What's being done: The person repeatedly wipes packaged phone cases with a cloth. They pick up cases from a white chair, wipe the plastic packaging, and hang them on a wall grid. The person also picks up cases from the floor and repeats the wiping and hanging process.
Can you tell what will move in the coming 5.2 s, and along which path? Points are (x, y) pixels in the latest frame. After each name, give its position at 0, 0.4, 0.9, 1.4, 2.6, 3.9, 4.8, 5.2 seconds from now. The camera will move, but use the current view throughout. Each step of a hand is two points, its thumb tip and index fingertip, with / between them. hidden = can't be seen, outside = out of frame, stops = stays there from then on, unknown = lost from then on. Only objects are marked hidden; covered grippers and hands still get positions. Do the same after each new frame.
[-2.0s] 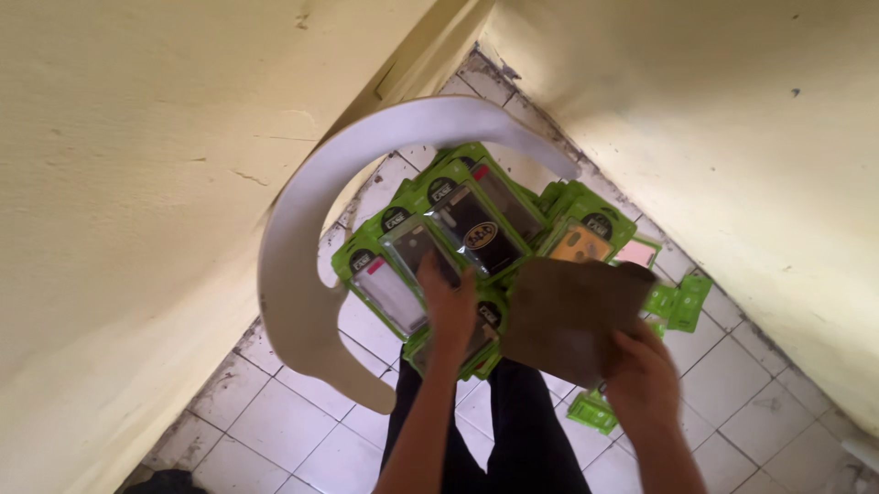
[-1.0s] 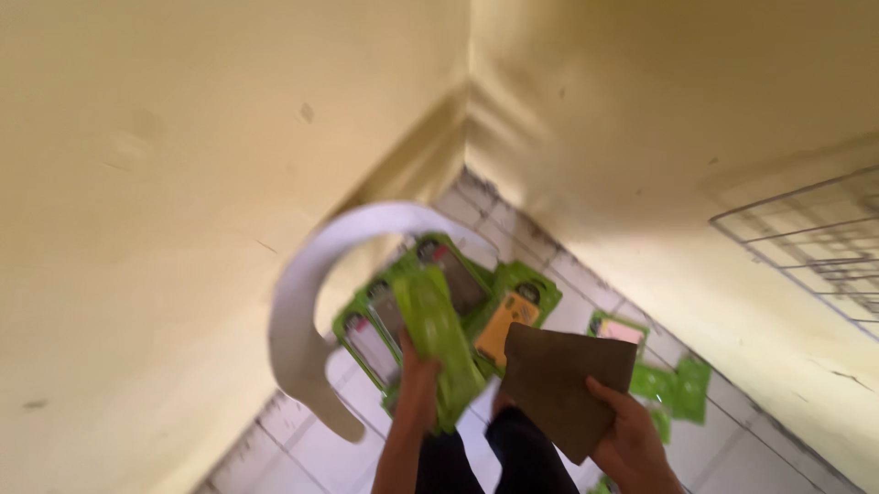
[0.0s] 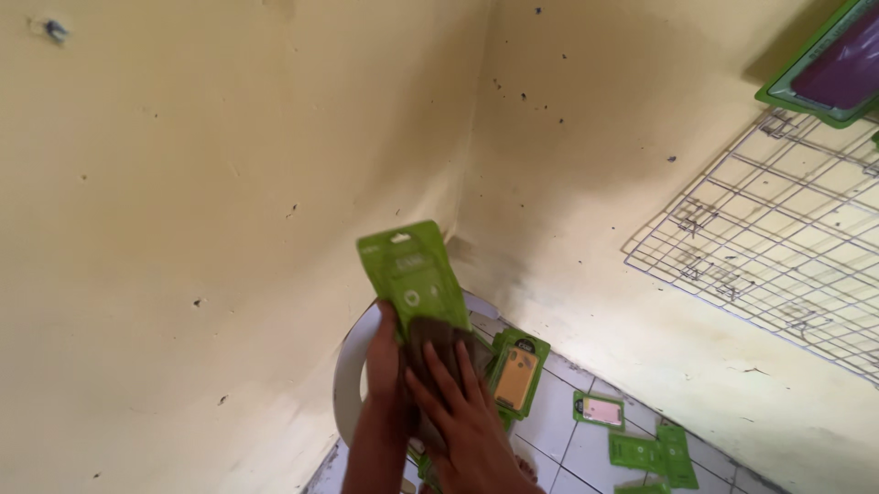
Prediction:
brown wiping cloth: (437, 364) (539, 368) (546, 371) (424, 343) (439, 370) hidden hidden (470, 336)
packaged black case with oval logo: (419, 316) (483, 329) (455, 363) (434, 351) (399, 429) (831, 94) (832, 77) outside
left hand: (381, 302)/(425, 282) (461, 321)/(440, 291) (433, 358)/(463, 352) (401, 356)/(428, 329) (373, 414)/(395, 416) outside (848, 76)/outside (526, 265)/(522, 247)
right hand: (436, 441)/(417, 380) (561, 378)/(541, 363) (590, 355)/(553, 348) (407, 388)/(397, 330) (452, 375)/(455, 368) outside outside (602, 273)/(613, 245)

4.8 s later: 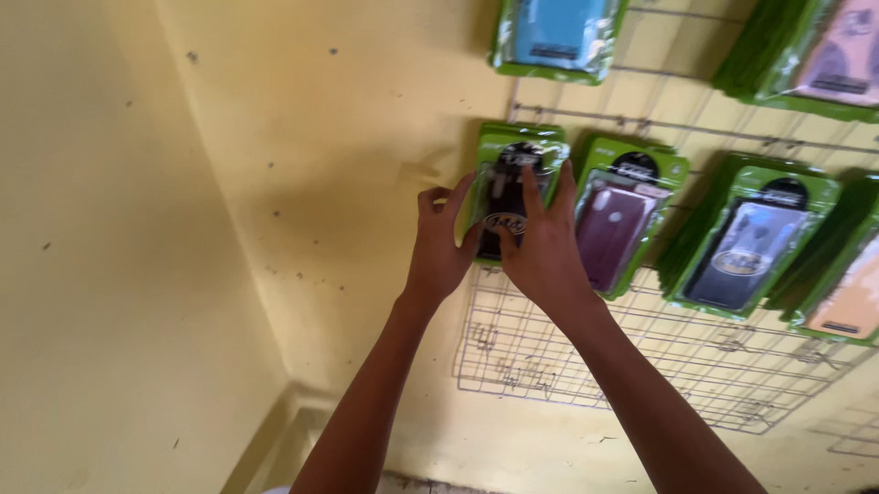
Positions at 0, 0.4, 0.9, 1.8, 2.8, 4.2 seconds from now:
brown wiping cloth: hidden outside outside outside (470, 493) outside
packaged black case with oval logo: (512, 199) (542, 208) stops
left hand: (478, 226)/(470, 169) (331, 455)/(319, 437) outside outside outside outside
right hand: (500, 234)/(528, 163) (411, 429)/(412, 394) outside outside outside/(510, 492) outside

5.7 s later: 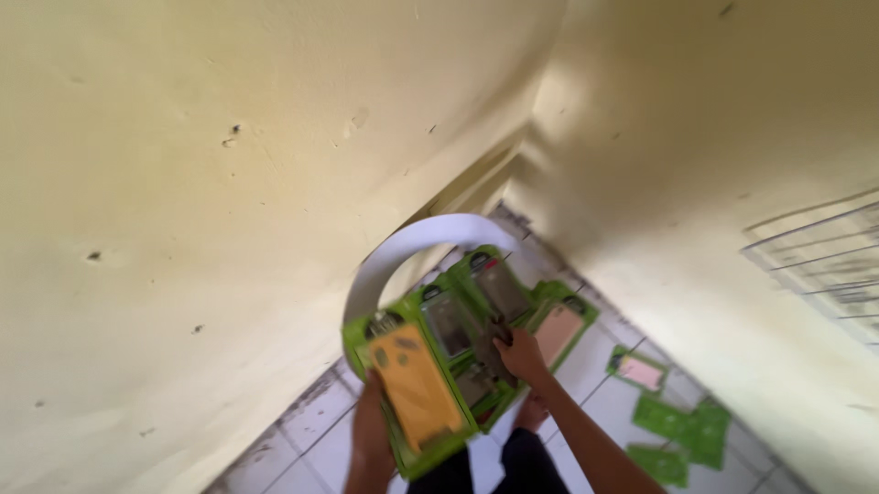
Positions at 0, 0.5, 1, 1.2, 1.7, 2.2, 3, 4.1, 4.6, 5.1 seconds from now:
brown wiping cloth: (492, 350) (471, 326) (502, 362) (502, 362) (502, 362) (502, 362) (502, 362) (535, 374) (594, 395) (594, 397)
packaged orange case: (409, 384) (401, 419) (556, 401) outside hidden hidden hidden hidden hidden hidden
packaged grey case with red sticker: (497, 285) (497, 285) (497, 285) (497, 285) (497, 285) (497, 285) (497, 285) (497, 285) (498, 297) (488, 325)
left hand: (370, 375)/(400, 366) (367, 402)/(386, 397) (536, 372)/(547, 369) (719, 408)/(729, 377) unknown
right hand: (494, 336)/(508, 341) (489, 323)/(497, 308) (647, 380)/(644, 350) (849, 429)/(873, 381) unknown

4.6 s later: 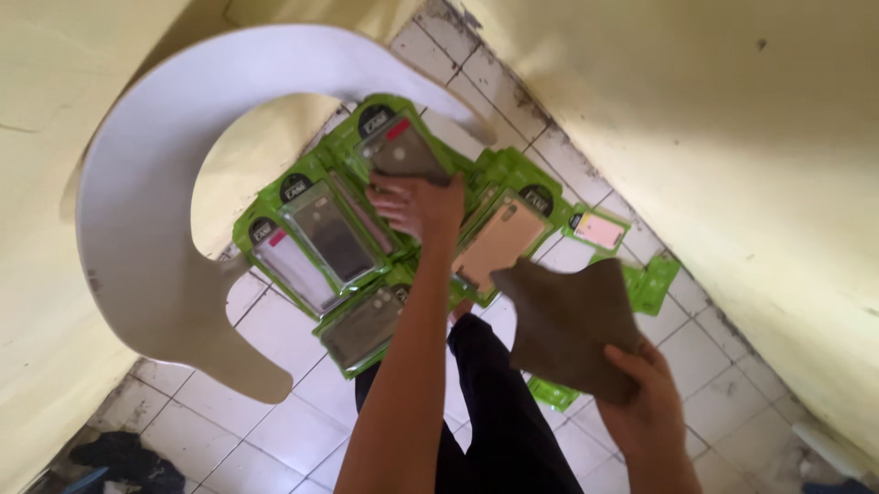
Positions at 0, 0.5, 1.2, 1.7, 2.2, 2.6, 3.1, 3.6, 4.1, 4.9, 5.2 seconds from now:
brown wiping cloth: (570, 327) (574, 338) hidden hidden hidden hidden hidden hidden hidden (362, 346) (369, 284)
left hand: (461, 172)/(368, 179) (435, 257)/(338, 239) outside unknown
right hand: (619, 354)/(605, 324) (604, 374)/(595, 335) unknown

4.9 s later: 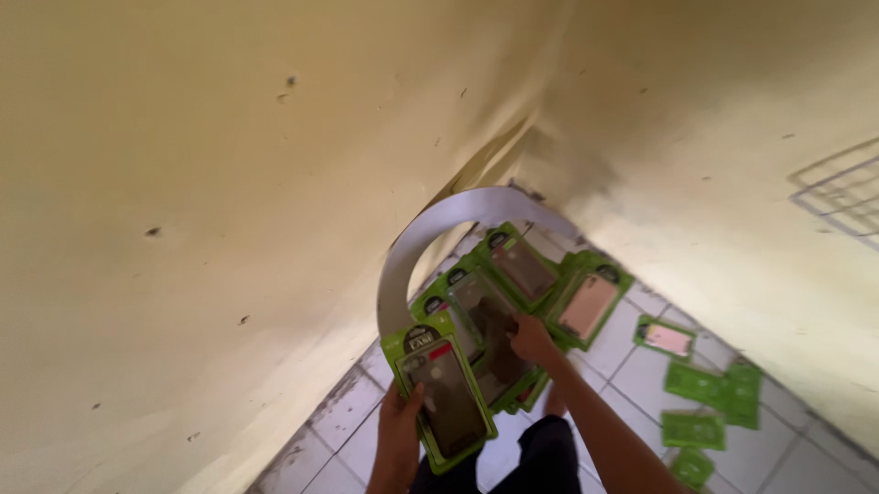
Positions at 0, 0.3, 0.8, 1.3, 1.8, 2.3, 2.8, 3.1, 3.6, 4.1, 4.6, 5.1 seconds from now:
brown wiping cloth: (497, 343) (497, 311) (530, 300) (530, 300) (530, 300) (530, 300) (530, 300) (530, 300) (491, 296) (494, 306) (550, 334) outside
packaged grey case with red sticker: (439, 391) (458, 396) (680, 321) hidden hidden hidden hidden hidden hidden hidden hidden outside
packaged plain black case: (470, 299) (470, 299) (470, 299) (470, 299) (470, 299) (470, 299) (470, 299) (470, 299) (470, 299) (473, 292) (486, 320) (512, 459)
left hand: (422, 389)/(421, 373) (440, 384)/(437, 370) (680, 297)/(672, 272) unknown
right hand: (509, 332)/(511, 319) (519, 310)/(519, 295) (764, 310)/(785, 269) unknown

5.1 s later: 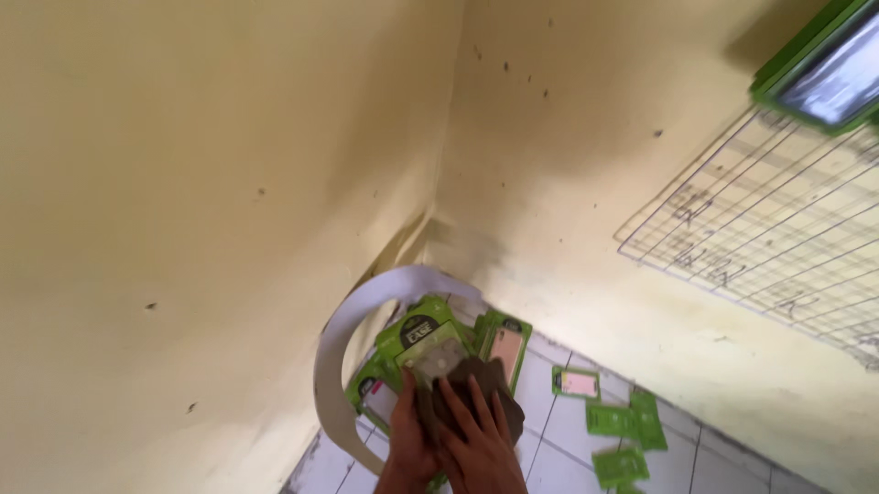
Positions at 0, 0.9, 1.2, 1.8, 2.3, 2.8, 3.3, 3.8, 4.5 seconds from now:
brown wiping cloth: (474, 398) (493, 391) (528, 401) (633, 378) (393, 464) (481, 409) (432, 381) (445, 355) (597, 372)
packaged plain black case: (437, 373) (480, 425) (499, 384) (469, 403) (412, 386) (420, 389) (356, 482) (375, 493) (702, 351)
left hand: (405, 373)/(448, 361) (438, 401)/(468, 388) (463, 384)/(437, 340) (436, 404)/(474, 391) (363, 371)/(415, 356) (373, 406)/(348, 383) (338, 469)/(332, 462) (362, 467)/(350, 460) (774, 342)/(761, 312)
right hand: (442, 449)/(436, 418) (511, 402)/(495, 364) (544, 419)/(527, 380) (617, 390)/(586, 372) outside/(393, 469) (482, 409)/(482, 401) (442, 383)/(444, 392) (463, 363)/(466, 356) (839, 371)/outside

